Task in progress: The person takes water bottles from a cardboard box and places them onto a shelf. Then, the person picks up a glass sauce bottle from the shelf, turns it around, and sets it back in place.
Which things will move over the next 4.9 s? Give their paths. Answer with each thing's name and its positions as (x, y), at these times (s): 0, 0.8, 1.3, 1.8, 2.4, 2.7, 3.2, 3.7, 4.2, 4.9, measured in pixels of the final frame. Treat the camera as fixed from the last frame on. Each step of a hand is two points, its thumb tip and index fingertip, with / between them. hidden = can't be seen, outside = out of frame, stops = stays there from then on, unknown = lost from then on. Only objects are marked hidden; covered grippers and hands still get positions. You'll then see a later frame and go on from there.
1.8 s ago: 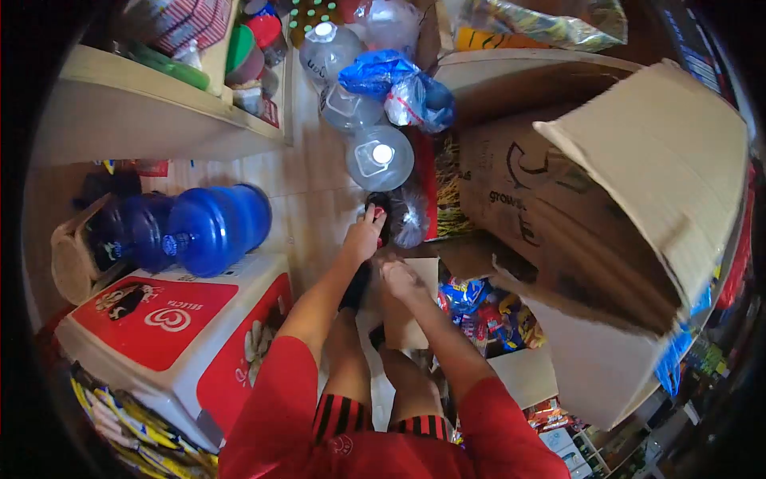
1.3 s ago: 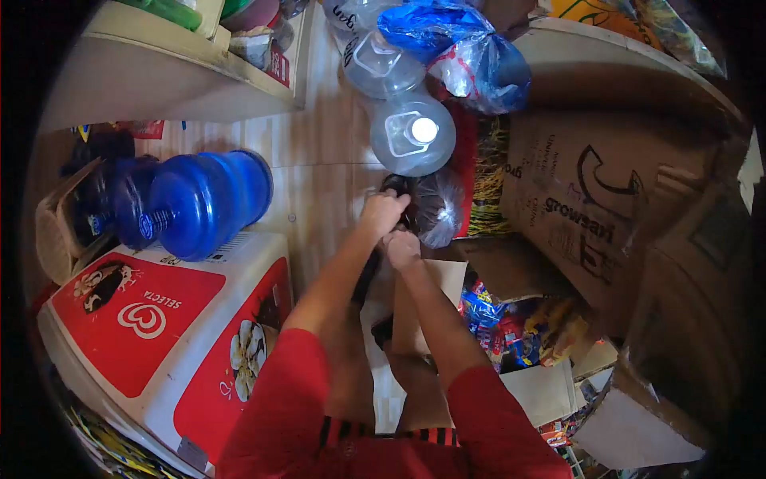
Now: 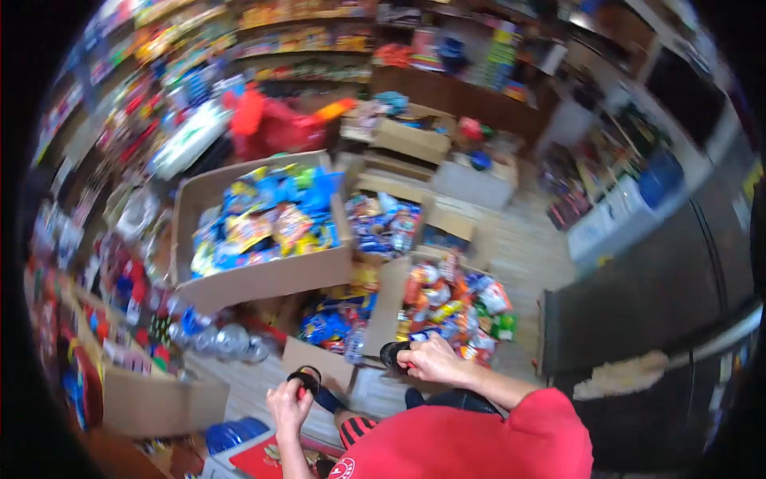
dark sauce bottle with red cap: (396, 356) (588, 347) (633, 303) (621, 239) (583, 162) (561, 133) (516, 101) (465, 84) (424, 69) (342, 61)
dark sauce bottle with red cap: (303, 383) (531, 336) (601, 293) (587, 229) (554, 162) (542, 141) (505, 116) (461, 87) (409, 61) (320, 46)
left hand: (306, 392)/(302, 387) (530, 347)/(527, 342) (597, 299)/(594, 294) (586, 231)/(582, 227) (555, 165)/(550, 163) (543, 144)/(539, 144) (506, 117)/(504, 118) (460, 87)/(459, 89) (407, 61)/(403, 62) (316, 46)/(313, 48)
right hand: (412, 369)/(408, 366) (599, 350)/(602, 344) (637, 306)/(639, 301) (631, 237)/(633, 233) (589, 160)/(588, 157) (564, 131)/(561, 128) (520, 96)/(517, 94) (469, 81)/(466, 78) (425, 66)/(421, 64) (346, 56)/(342, 55)

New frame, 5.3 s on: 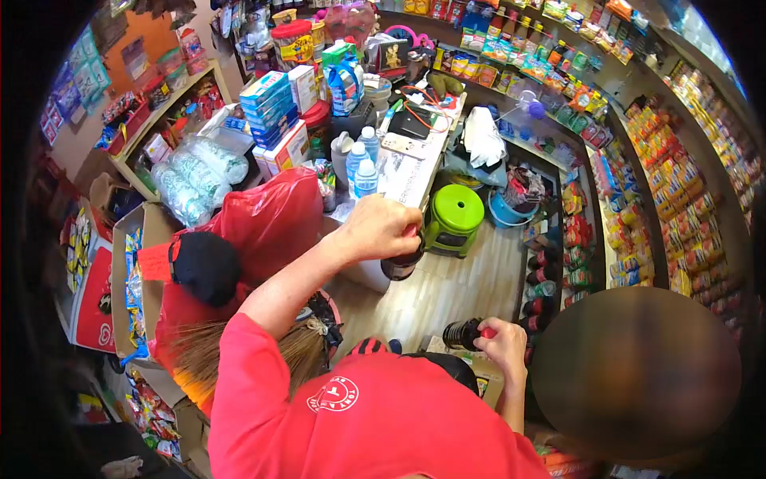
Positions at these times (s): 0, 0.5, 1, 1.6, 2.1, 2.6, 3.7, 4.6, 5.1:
dark sauce bottle with red cap: (464, 333) (480, 255) (500, 219) (557, 178) (586, 164) (555, 151) (648, 102) (634, 91) (617, 89)
dark sauce bottle with red cap: (401, 257) (403, 175) (393, 160) stops
left hand: (413, 240)/(407, 228) (415, 147)/(412, 143) (402, 132)/(401, 128) (554, 191)/(552, 154) (585, 176)/(588, 147) (573, 150)/(575, 123) (633, 94)/(645, 85) (554, 91)/(553, 78) (567, 90)/(568, 79)
right hand: (478, 341)/(484, 328) (498, 251)/(501, 240) (517, 208)/(518, 203) (577, 163)/(575, 158) (635, 152)/(638, 143) (636, 121)/(637, 113) (642, 94)/(656, 95) (637, 85)/(645, 87) (622, 79)/(626, 76)

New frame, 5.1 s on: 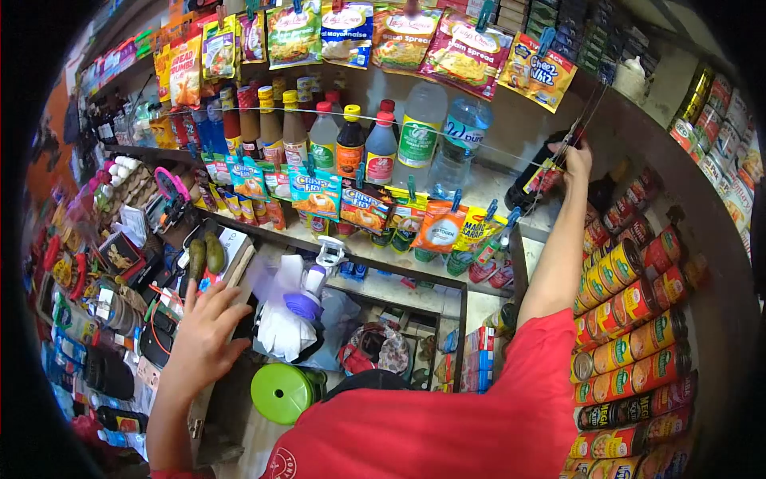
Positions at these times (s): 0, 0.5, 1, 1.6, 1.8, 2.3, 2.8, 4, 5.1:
dark sauce bottle with red cap: (539, 174) (537, 168) (524, 178) (493, 152) (492, 151) (492, 151) hidden (493, 146) (493, 146)
dark sauce bottle with red cap: (122, 420) (122, 420) (122, 420) (122, 420) (122, 420) (122, 420) (122, 420) (140, 416) (625, 262)
left hand: (243, 348)/(244, 312) (272, 346)/(283, 316) (252, 371)/(255, 341) (221, 393)/(211, 362) (224, 402)/(214, 372) (231, 402)/(225, 373) (175, 394)/(154, 377) (158, 427)/(138, 413) (443, 278)/(505, 241)
right hand: (550, 146)/(562, 135) (585, 143)/(588, 141) (542, 111)/(551, 109) (523, 85)/(527, 70) (525, 82)/(527, 72) (500, 99)/(508, 89) (519, 156)/(524, 145) (188, 457)/(165, 430) (613, 250)/(665, 258)

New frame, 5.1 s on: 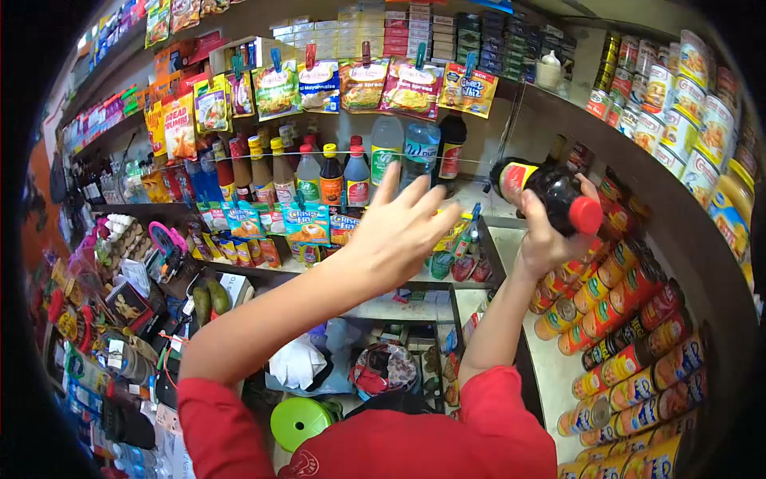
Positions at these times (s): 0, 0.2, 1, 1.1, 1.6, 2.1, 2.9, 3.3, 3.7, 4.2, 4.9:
dark sauce bottle with red cap: (541, 194) (547, 172) (493, 170) (489, 169) (473, 165) (479, 167) (465, 166) (464, 165) (464, 162) (463, 161) (459, 157)
left hand: (423, 242)/(455, 203) (350, 267)/(372, 232) (258, 361)/(249, 326) (260, 358)/(252, 323) (281, 361)/(280, 328) (270, 381)/(266, 349) (281, 373)/(278, 341) (276, 374)/(275, 342) (284, 373)/(283, 343) (431, 234)/(441, 199) (468, 154)/(467, 128)
right hand: (532, 190)/(575, 184) (542, 161)/(572, 161) (507, 144)/(514, 134) (501, 142)/(505, 131) (497, 133)/(492, 131) (511, 151)/(493, 149) (480, 178)/(475, 179) (481, 179)/(486, 175) (449, 191)/(471, 179) (447, 189)/(474, 176) (434, 183)/(466, 168)

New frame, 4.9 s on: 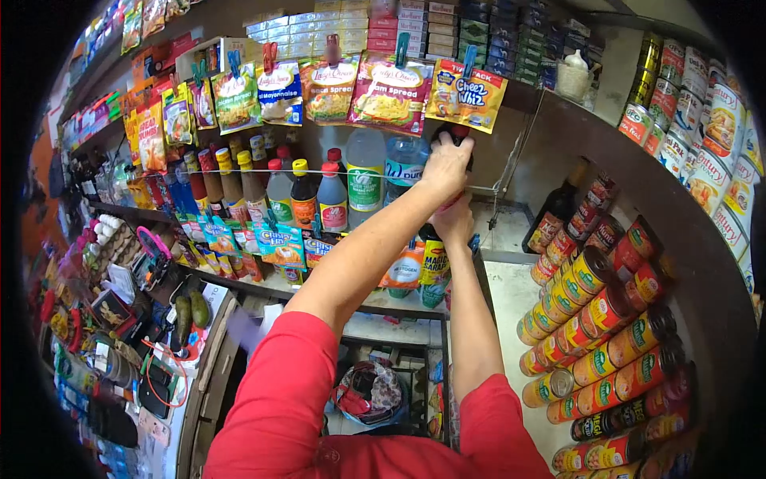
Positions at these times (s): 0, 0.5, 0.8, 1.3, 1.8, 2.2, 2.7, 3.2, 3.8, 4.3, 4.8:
left hand: (466, 177)/(467, 143) (454, 170)/(466, 147) (424, 177)/(427, 140) (418, 170)/(420, 139) (333, 257)/(335, 239) (172, 420)/(162, 395) (196, 449)/(188, 428) (203, 461)/(197, 440) (210, 469)/(205, 451) (200, 474)/(195, 455) (148, 474)/(138, 467)
right hand: (423, 209)/(464, 192) (424, 211)/(458, 188) (427, 219)/(457, 196) (430, 208)/(459, 198) (422, 205)/(442, 187) (413, 262)/(434, 247) (362, 405)/(370, 388) (320, 445)/(319, 418) (265, 468)/(257, 442) (246, 477)/(237, 452) outside/(151, 473)

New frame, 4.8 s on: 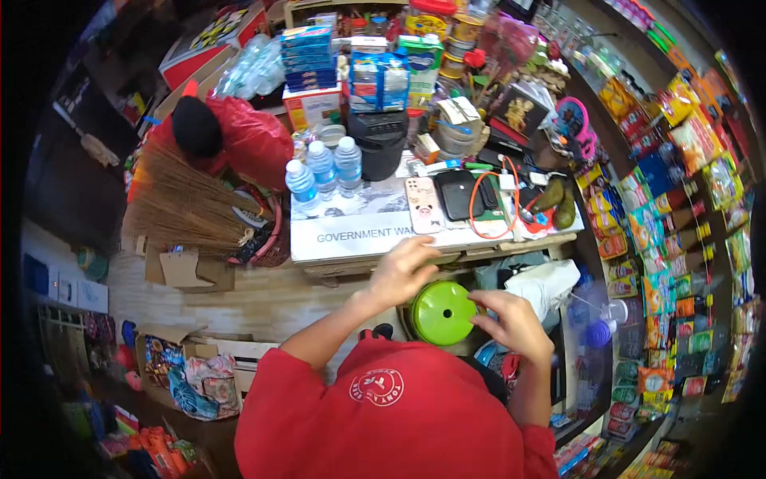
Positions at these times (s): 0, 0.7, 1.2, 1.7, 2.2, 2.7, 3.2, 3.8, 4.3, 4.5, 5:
small water bottle with blue label: (348, 165) (353, 176) (393, 203) (605, 381) hidden hidden (691, 417) (693, 410) (697, 408) stops
small water bottle with blue label: (302, 183) (301, 185) (327, 215) (461, 269) (660, 373) (672, 409) (673, 400) (676, 396) (685, 402) (693, 410) (686, 451)
left hand: (431, 271)/(434, 255) (321, 201)/(291, 173) (344, 230)/(330, 210) (459, 290)/(474, 256) (638, 398)/(665, 373) (655, 425)/(673, 404) (658, 415)/(672, 394) (662, 410)/(675, 389) (672, 415)/(681, 398) (679, 423)/(687, 408) (675, 447)/(692, 440)
right hand: (474, 320)/(473, 297) (344, 163)/(344, 155) (398, 233)/(401, 220) (596, 425)/(621, 408) unknown

